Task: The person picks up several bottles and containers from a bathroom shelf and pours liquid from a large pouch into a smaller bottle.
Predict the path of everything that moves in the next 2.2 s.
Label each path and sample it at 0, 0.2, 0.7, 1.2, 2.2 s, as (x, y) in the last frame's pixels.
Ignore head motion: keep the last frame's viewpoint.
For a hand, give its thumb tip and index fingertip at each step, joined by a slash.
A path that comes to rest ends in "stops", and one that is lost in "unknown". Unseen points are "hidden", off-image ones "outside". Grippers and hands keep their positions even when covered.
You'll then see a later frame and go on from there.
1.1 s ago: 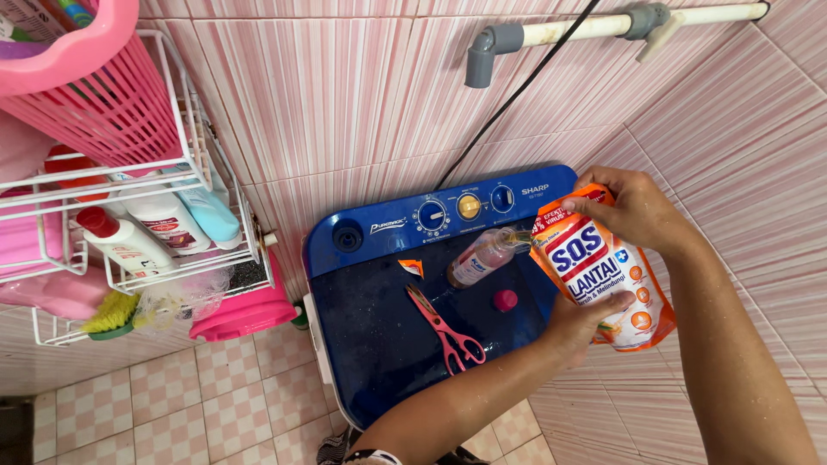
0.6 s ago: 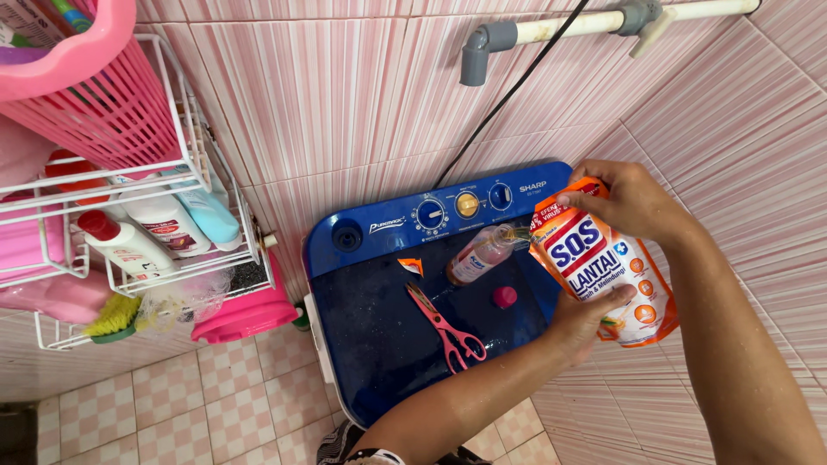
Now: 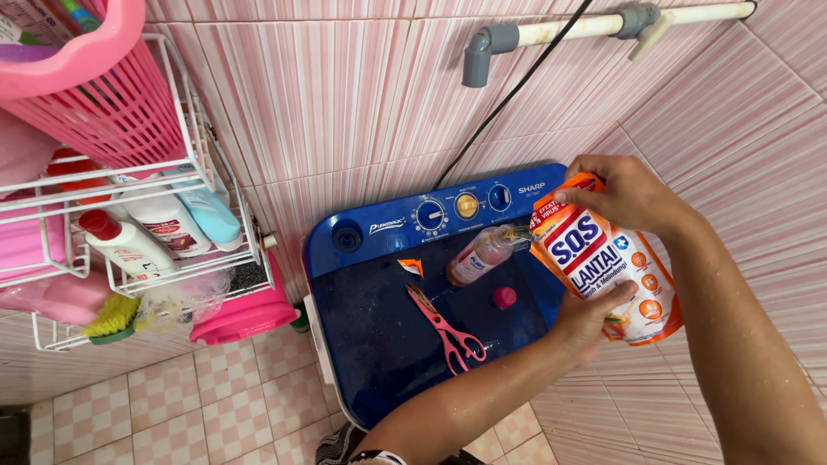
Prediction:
orange and white SOS floor cleaner pouch: (603, 261) (603, 261) (604, 260) (604, 258) (585, 248)
left hand: (632, 290)/(625, 267) (632, 290)/(625, 267) (632, 288)/(628, 265) (629, 283)/(626, 262) (589, 262)/(603, 247)
right hand: (560, 198)/(569, 197) (557, 197)/(568, 195) (553, 198)/(563, 195) (550, 198)/(559, 193) (526, 193)/(533, 158)

